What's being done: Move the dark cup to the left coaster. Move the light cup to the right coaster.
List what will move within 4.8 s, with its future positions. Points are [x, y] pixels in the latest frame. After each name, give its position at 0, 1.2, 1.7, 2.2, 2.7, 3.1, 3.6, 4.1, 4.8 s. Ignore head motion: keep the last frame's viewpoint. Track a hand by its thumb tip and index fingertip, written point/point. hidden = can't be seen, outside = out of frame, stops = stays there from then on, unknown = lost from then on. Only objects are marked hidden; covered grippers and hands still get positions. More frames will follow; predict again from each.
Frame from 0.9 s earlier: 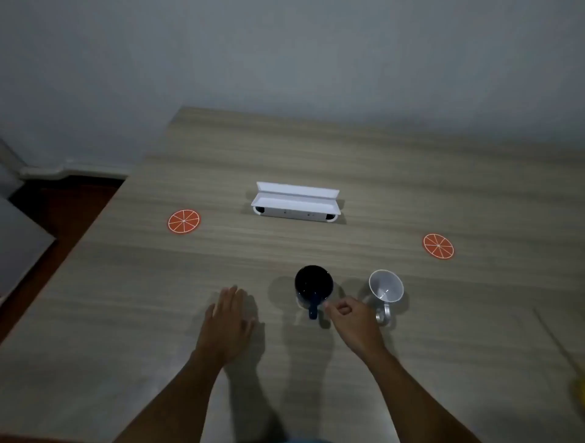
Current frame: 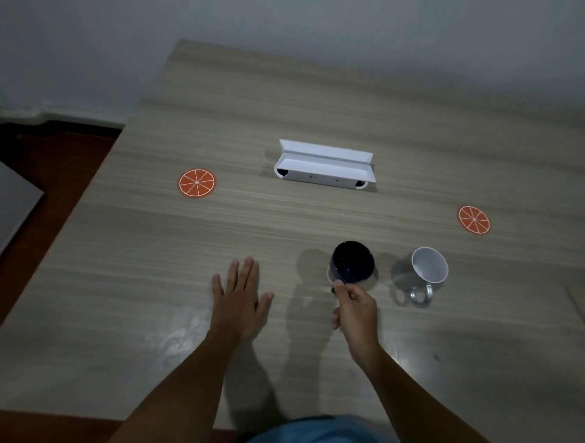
dark blue mug: [351, 265] [235, 187] [203, 162] [196, 161] [193, 164] [192, 165] [194, 170] stops
left hand: [270, 291]/[254, 261] [247, 270]/[224, 241] [246, 272]/[224, 243] [246, 273]/[223, 243] [246, 272]/[224, 243] [245, 270]/[222, 242] [245, 270]/[224, 242] [312, 303]/[295, 276] [380, 306]/[370, 276]
right hand: [337, 284]/[331, 294] [244, 203]/[235, 210] [215, 172]/[209, 182] [207, 171]/[201, 180] [205, 175]/[199, 184] [203, 175]/[202, 180] [261, 199]/[253, 202] [359, 278]/[353, 283] [433, 298]/[434, 300]

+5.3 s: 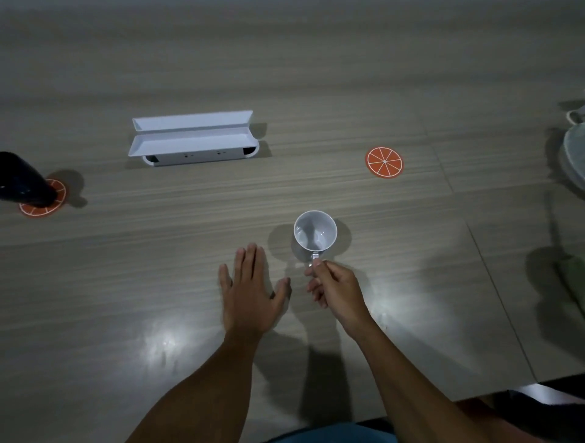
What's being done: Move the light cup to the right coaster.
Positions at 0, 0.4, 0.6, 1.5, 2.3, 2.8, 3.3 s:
white mug: [315, 235] [315, 234] [322, 226] [380, 160] [408, 144] [400, 144] [399, 144]
left hand: [284, 277]/[256, 248] [282, 278]/[256, 249] [283, 277]/[256, 248] [283, 278]/[257, 249] [327, 231]/[301, 203] stops
right hand: [317, 258]/[307, 276] [315, 259]/[305, 280] [324, 252]/[312, 272] [380, 177]/[364, 192] [409, 160]/[392, 172] [405, 159]/[389, 174] [398, 157]/[393, 167]

